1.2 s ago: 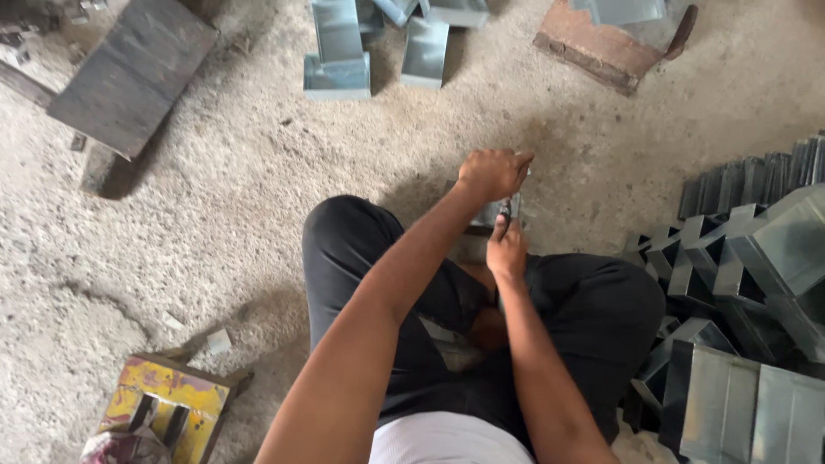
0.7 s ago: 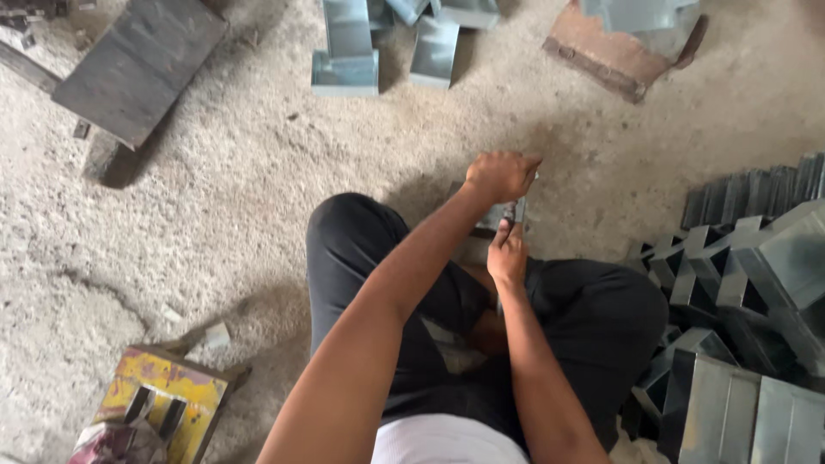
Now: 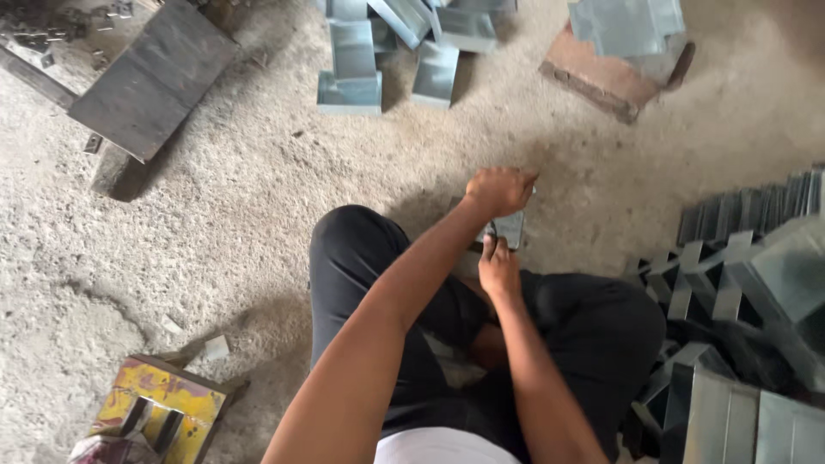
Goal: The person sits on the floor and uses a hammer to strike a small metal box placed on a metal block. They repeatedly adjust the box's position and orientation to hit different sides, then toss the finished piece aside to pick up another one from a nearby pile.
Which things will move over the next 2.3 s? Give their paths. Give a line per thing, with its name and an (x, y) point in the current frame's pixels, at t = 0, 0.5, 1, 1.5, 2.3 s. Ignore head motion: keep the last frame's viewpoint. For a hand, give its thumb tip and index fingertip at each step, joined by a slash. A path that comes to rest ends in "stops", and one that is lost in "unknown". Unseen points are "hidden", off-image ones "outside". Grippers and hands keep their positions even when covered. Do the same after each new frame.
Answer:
small open sheet-metal box: (508, 222) (505, 216) (453, 170) (469, 184) (477, 193)
hammer with dark handle: (492, 244) (506, 235) (517, 264) stops
left hand: (533, 176)/(535, 164) (530, 179)/(532, 164) (439, 150)/(442, 133) (434, 170)/(449, 150) (439, 178)/(459, 153)
right hand: (486, 230)/(492, 236) (500, 229)/(507, 233) (519, 245)/(511, 259) (514, 243)/(508, 256) (513, 244)/(511, 256)

